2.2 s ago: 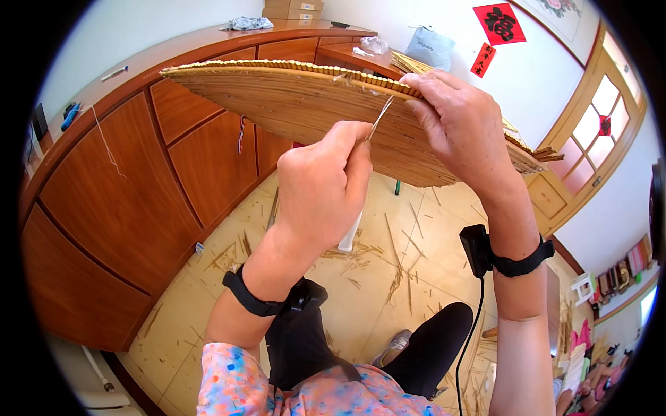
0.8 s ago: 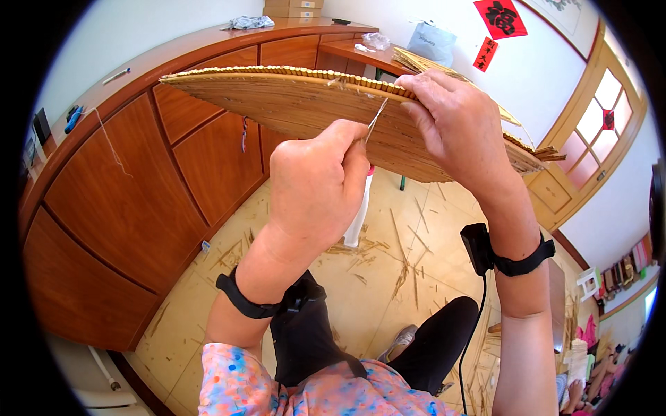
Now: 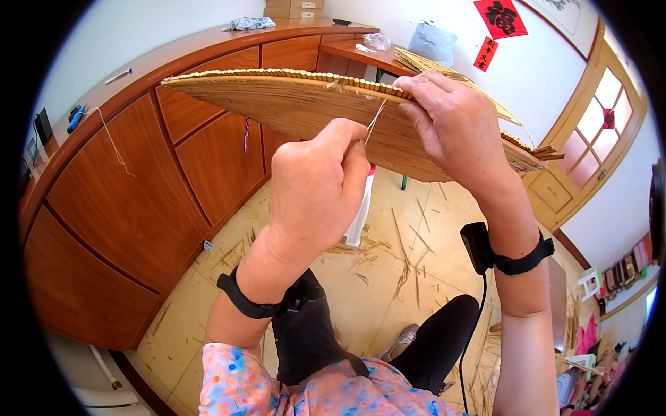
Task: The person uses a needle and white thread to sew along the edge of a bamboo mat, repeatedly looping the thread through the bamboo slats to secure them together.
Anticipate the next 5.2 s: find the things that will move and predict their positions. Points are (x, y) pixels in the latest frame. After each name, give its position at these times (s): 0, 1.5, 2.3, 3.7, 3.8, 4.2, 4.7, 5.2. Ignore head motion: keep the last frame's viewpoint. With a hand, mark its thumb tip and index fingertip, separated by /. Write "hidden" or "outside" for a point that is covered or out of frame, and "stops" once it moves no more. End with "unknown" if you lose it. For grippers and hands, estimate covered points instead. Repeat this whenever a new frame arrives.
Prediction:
bamboo mat: hidden (331, 243) (334, 243) (345, 245) (345, 245) (348, 248) (356, 245) (369, 247)
white thread: (369, 131) hidden hidden hidden hidden hidden (346, 325) (350, 326)
left hand: (353, 144)/(358, 136) (346, 327)/(351, 320) (349, 333)/(356, 320) (346, 326)/(354, 323) (346, 326)/(353, 322) (335, 323)/(346, 318) (331, 315)/(335, 307) (351, 315)/(353, 311)

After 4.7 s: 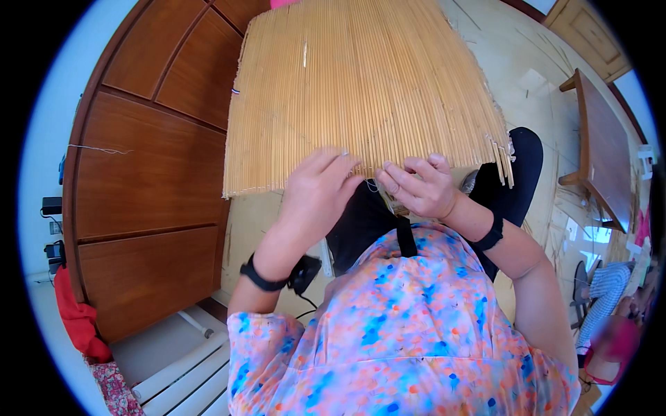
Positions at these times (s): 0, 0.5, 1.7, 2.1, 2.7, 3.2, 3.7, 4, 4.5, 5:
bamboo mat: (356, 83) (377, 82) (377, 81) (373, 82) (370, 83) (373, 86) (374, 87) (383, 91) (385, 86) (373, 93)
metal sewing needle: hidden hidden (388, 169) hidden hidden hidden (335, 27) hidden hidden hidden
white thread: (371, 185) (382, 186) (384, 181) (424, 157) (341, 151) (303, 151) (381, 93) (388, 138) (354, 146) (334, 116)
left hand: (350, 177)/(350, 166) (381, 170)/(381, 165) (378, 170)/(381, 156) (394, 146)/(401, 139) unknown
right hand: (395, 184)/(383, 174) (401, 207)/(401, 199) (388, 170)/(389, 166) (389, 175)/(391, 173) (390, 176)/(393, 182) (391, 176)/(393, 178) (391, 178)/(393, 178) (393, 180)/(395, 184) (389, 180)/(389, 180) (395, 181)/(394, 191)

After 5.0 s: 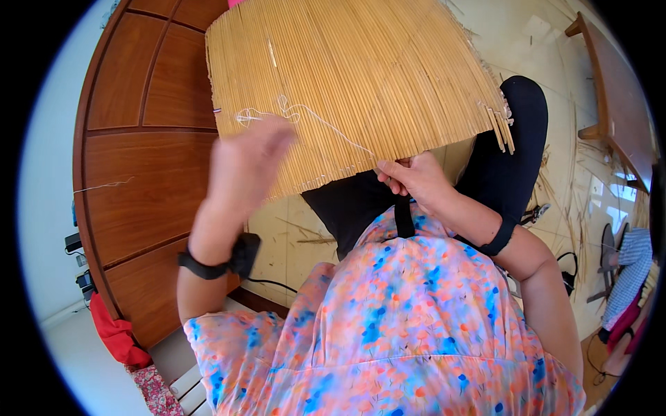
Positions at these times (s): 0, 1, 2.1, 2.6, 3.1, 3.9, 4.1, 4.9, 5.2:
white thread: (289, 111) (281, 118) (282, 117) (282, 117) (280, 118) (276, 119) stops
left hand: (282, 134)/(281, 127) (336, 169)/(343, 161) (338, 170)/(345, 162) (338, 170)/(346, 161) (342, 171)/(345, 167) (347, 166)/(348, 163) (349, 167)/(348, 165) (378, 167)/(374, 162) (377, 166)/(373, 159)

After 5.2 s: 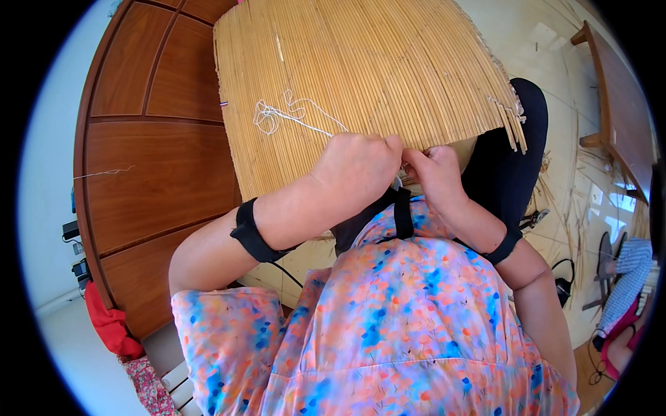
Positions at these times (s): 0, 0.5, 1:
bamboo mat: (350, 67) (344, 66) (289, 46)
white thread: (285, 113) (282, 116) (244, 88)
left hand: (383, 161)/(379, 154) (390, 164)/(388, 156) (338, 139)/(339, 129)
right hand: (399, 150)/(394, 154) (405, 145)/(402, 160) (382, 59)/(376, 75)

